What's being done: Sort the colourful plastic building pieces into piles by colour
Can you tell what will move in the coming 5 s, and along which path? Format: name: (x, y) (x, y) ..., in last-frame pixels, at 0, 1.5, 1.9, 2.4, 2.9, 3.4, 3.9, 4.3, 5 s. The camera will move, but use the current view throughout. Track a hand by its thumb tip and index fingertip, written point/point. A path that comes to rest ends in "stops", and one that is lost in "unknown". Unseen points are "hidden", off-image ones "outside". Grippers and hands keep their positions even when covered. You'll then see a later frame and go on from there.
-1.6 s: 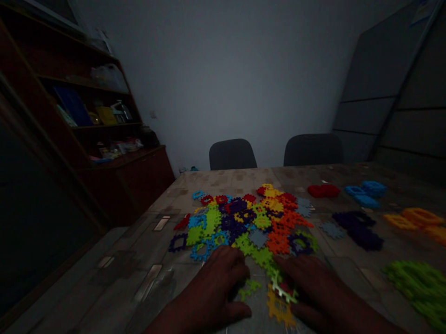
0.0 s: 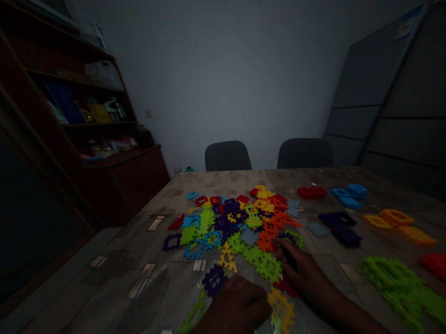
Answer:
green square frame piece: (269, 268) (286, 311) (291, 333) (295, 318) stops
green window grid piece: (255, 257) (255, 257) (255, 257) (265, 263) (263, 277) (255, 309) (260, 329) outside outside
yellow square piece: (281, 309) hidden (292, 279) hidden hidden hidden hidden hidden hidden
red triangle piece: (287, 285) (301, 257) (308, 260) stops
left hand: (267, 320)/(270, 312) (244, 331)/(252, 301) outside/(254, 301) (250, 278)/(259, 270) (253, 297)/(259, 285) (242, 332)/(249, 316) outside/(261, 313) outside/(263, 305) outside/(273, 306)
right hand: (281, 261)/(269, 243) (311, 330)/(269, 295) outside/(267, 297) outside/(265, 283) (296, 321)/(272, 275) outside/(271, 279) outside/(275, 281) outside/(275, 279) outside/(276, 276)

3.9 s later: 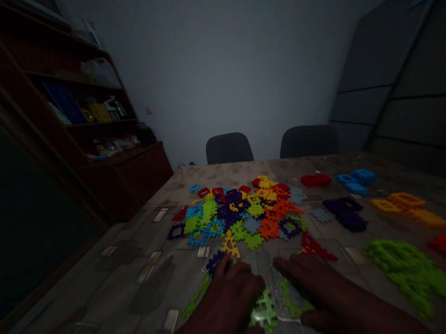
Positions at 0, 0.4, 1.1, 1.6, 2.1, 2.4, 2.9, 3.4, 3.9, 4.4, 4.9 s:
green square frame piece: (294, 299) (294, 299) (294, 299) (294, 299) (289, 276) (287, 273) (295, 270) (257, 266) (258, 268) (250, 267) (248, 270)
green window grid piece: (263, 308) (264, 314) (264, 314) (263, 313) (274, 320) (268, 308) (268, 308) (268, 308) (266, 314) (275, 313) (273, 318)
left hand: outside/(264, 294) (262, 327)/(266, 287) (241, 333)/(275, 288) outside/(271, 283) outside/(278, 287) (251, 278)/(263, 279) (282, 283)/(283, 277) (244, 257)/(250, 253) (252, 293)/(256, 266) (249, 289)/(244, 271) (244, 290)/(250, 258)
right hand: (312, 324)/(277, 265) (314, 322)/(277, 263) (313, 315)/(279, 261) (313, 316)/(279, 261) (303, 295)/(274, 248) (296, 285)/(285, 284) outside (294, 299)/(282, 295) (269, 321)/(255, 293) (277, 324)/(260, 283) (277, 316)/(255, 282)

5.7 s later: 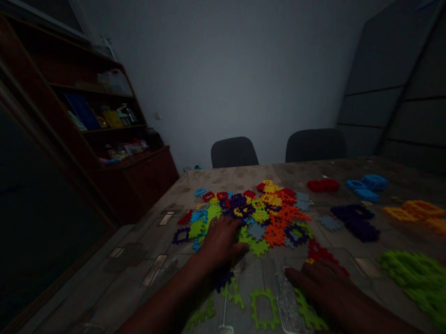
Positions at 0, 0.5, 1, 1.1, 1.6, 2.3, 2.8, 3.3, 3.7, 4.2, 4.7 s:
green window grid piece: (247, 237) (249, 246) (248, 243) (250, 244) (248, 249) (287, 276) (308, 307) (311, 306) (307, 309) stops
left hand: (243, 246)/(243, 227) (238, 257)/(244, 233) (238, 251)/(239, 256) (240, 256)/(239, 255) (244, 252)/(243, 253) (281, 298)/(277, 284) (237, 233)/(241, 228) (227, 228)/(232, 225) (231, 236)/(238, 232) (235, 253)/(239, 232) (233, 247)/(239, 238)
right hand: (327, 329)/(282, 274) (318, 324)/(285, 272) (310, 278)/(290, 257) (310, 272)/(290, 256) (308, 273)/(289, 257) (298, 270)/(283, 263) (300, 285)/(288, 288) (326, 328)/(293, 274) (325, 330)/(286, 277) (331, 328)/(284, 277) (329, 332)/(286, 275)

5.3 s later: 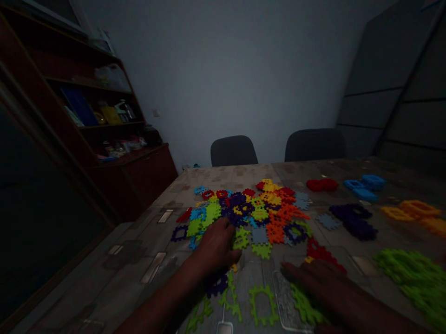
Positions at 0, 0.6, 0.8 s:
left hand: (237, 252)/(234, 240) (234, 260)/(244, 245) (241, 265)/(242, 243)
right hand: (328, 326)/(282, 268) (340, 325)/(278, 270) (335, 328)/(283, 272)

